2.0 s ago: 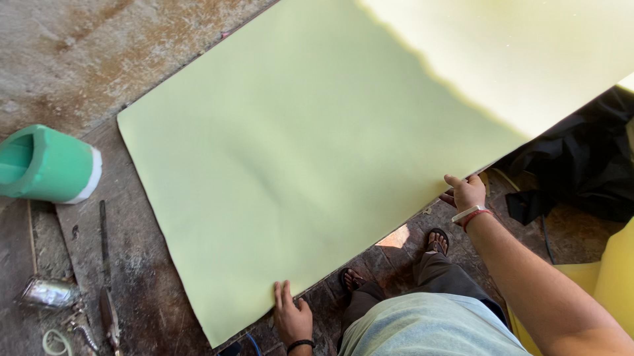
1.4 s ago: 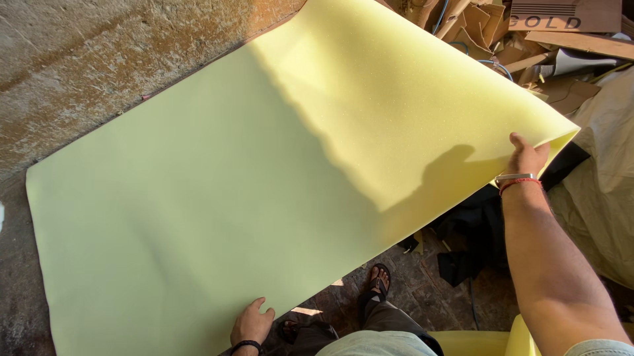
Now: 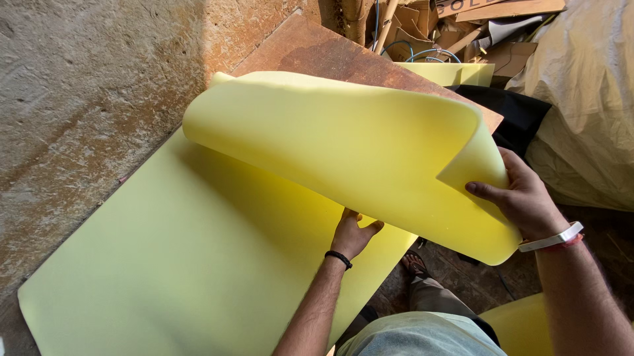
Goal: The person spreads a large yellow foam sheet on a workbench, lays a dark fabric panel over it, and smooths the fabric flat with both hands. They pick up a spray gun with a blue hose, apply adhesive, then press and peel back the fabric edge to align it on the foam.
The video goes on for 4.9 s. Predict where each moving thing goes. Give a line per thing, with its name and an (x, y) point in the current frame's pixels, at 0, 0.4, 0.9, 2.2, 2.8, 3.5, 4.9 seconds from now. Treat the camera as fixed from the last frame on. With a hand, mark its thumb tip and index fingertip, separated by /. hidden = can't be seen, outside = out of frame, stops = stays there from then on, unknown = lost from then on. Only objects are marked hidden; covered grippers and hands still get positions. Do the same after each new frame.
large yellow foam sheet: (263, 203) (331, 146) (310, 157) outside stops
left hand: (382, 224)/(365, 196) (376, 218)/(362, 210) (367, 268)/(352, 266) outside outside outside outside
right hand: (475, 184)/(480, 152) (583, 42)/(598, 26) (498, 83)/(515, 53) outside outside outside outside

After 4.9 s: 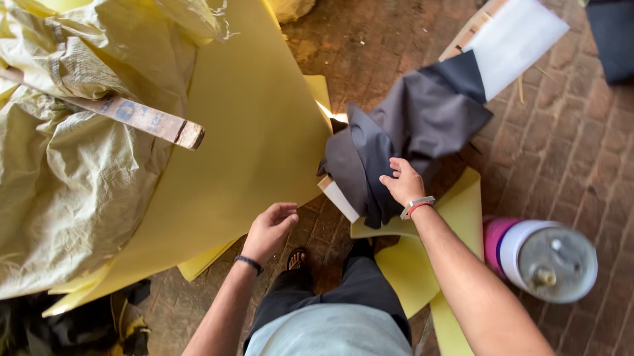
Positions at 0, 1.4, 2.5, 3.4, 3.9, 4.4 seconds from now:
dark grey fabric panel: (381, 153) (386, 137) (359, 113) outside outside outside
left hand: (294, 215)/(293, 207) (385, 168)/(366, 149) (145, 204)/(157, 189) outside outside unknown
right hand: (383, 177)/(394, 158) (402, 109)/(405, 101) outside outside outside outside

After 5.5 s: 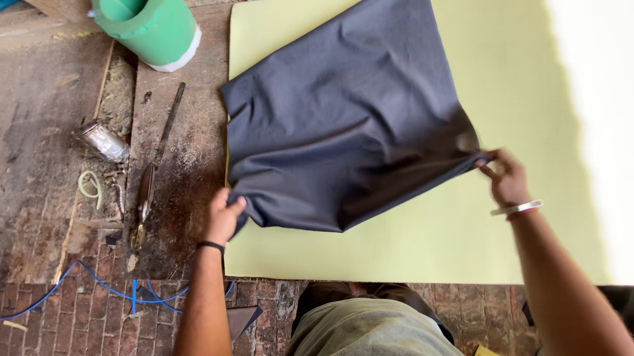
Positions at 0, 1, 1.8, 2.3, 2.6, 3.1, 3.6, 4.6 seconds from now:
dark grey fabric panel: (347, 124) (351, 124) (351, 121) (366, 155) (361, 182) (361, 194) (363, 192) (362, 161)
left hand: (244, 199)/(241, 194) (244, 192)/(237, 195) (237, 159)/(234, 159) (213, 210)/(216, 212) (234, 248)/(232, 251) (227, 248)/(223, 249) (231, 247)/(222, 249) (235, 188)/(232, 184)
right hand: (491, 157)/(483, 157) (455, 201)/(481, 191) (453, 205)/(477, 197) (511, 213)/(522, 213) (479, 253)/(491, 250) (479, 262)/(484, 262) (487, 254)/(485, 249) (336, 221)/(332, 206)

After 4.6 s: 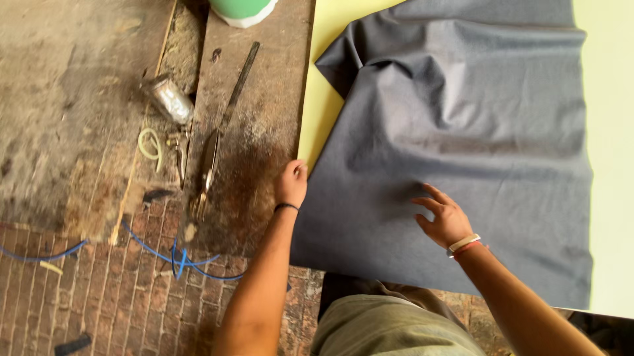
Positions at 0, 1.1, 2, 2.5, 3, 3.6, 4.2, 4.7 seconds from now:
dark grey fabric panel: (456, 153) (442, 154) (434, 160) (430, 183) (438, 164) (454, 145) (445, 101) (450, 145)
left hand: (304, 164)/(300, 159) (317, 111)/(310, 105) (300, 236)/(287, 226) (326, 256)/(320, 234) (369, 261)/(362, 232) (351, 159)/(338, 132) (350, 147)/(336, 119) (349, 152)/(334, 154)
right hand: (417, 217)/(414, 200) (393, 229)/(393, 186) (395, 217)/(397, 186) (526, 287)/(528, 275) (571, 285)/(592, 268) (451, 191)/(450, 186) (417, 30)/outside (425, 139)/(426, 138)

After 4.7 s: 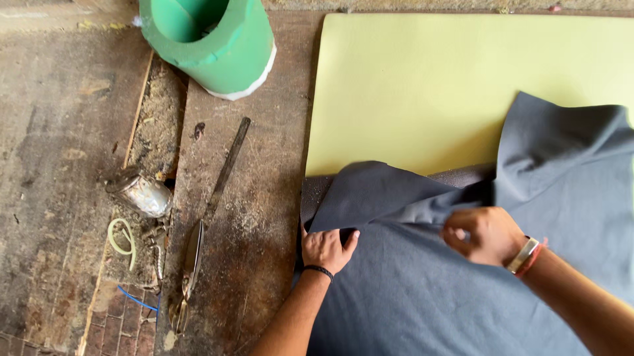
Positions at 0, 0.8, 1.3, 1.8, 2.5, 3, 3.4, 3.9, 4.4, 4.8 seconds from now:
dark grey fabric panel: (475, 242) (431, 201) (388, 156) (409, 149) (433, 166) (462, 186) (444, 237) (450, 243) outside outside
left hand: (356, 235)/(338, 228) (359, 205)/(343, 170) (364, 186)/(346, 151) (386, 91)/(373, 59) (379, 60)/(362, 31) (379, 160)/(365, 128) (388, 314)/(380, 274) outside outside unknown
right hand: (446, 236)/(447, 233) (403, 56)/(389, 46) (354, 14)/(361, 2) (368, 32)/(376, 12) (452, 97)/(459, 88) (537, 207)/(570, 187) outside (566, 355)/(545, 344) outside outside

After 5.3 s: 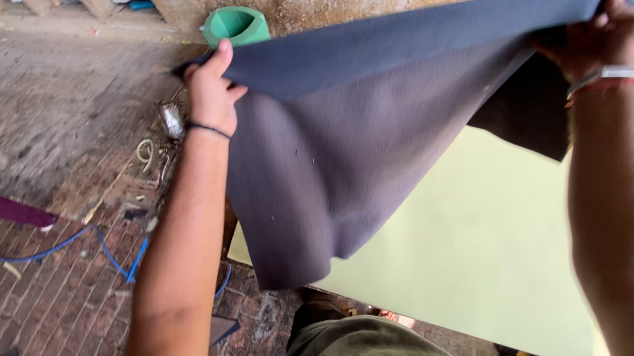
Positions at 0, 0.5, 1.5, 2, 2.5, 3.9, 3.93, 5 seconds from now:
dark grey fabric panel: (357, 124) (399, 142) (388, 199) (386, 212) (383, 224) (389, 202) (389, 203) (409, 212)
left hand: (223, 42)/(225, 45) (204, 100)/(213, 90) (267, 217)/(266, 218) (267, 226)/(268, 228) (254, 249)/(249, 248) (414, 302)/(411, 259) (417, 306)/(411, 262) (455, 322)/(452, 286)
right hand: outside/(583, 2) (614, 242)/(608, 238) (441, 278)/(443, 278) (434, 310)/(436, 315) (429, 319)/(431, 323) (528, 300)/(564, 307) (524, 297)/(555, 302) (494, 341)/(530, 315)

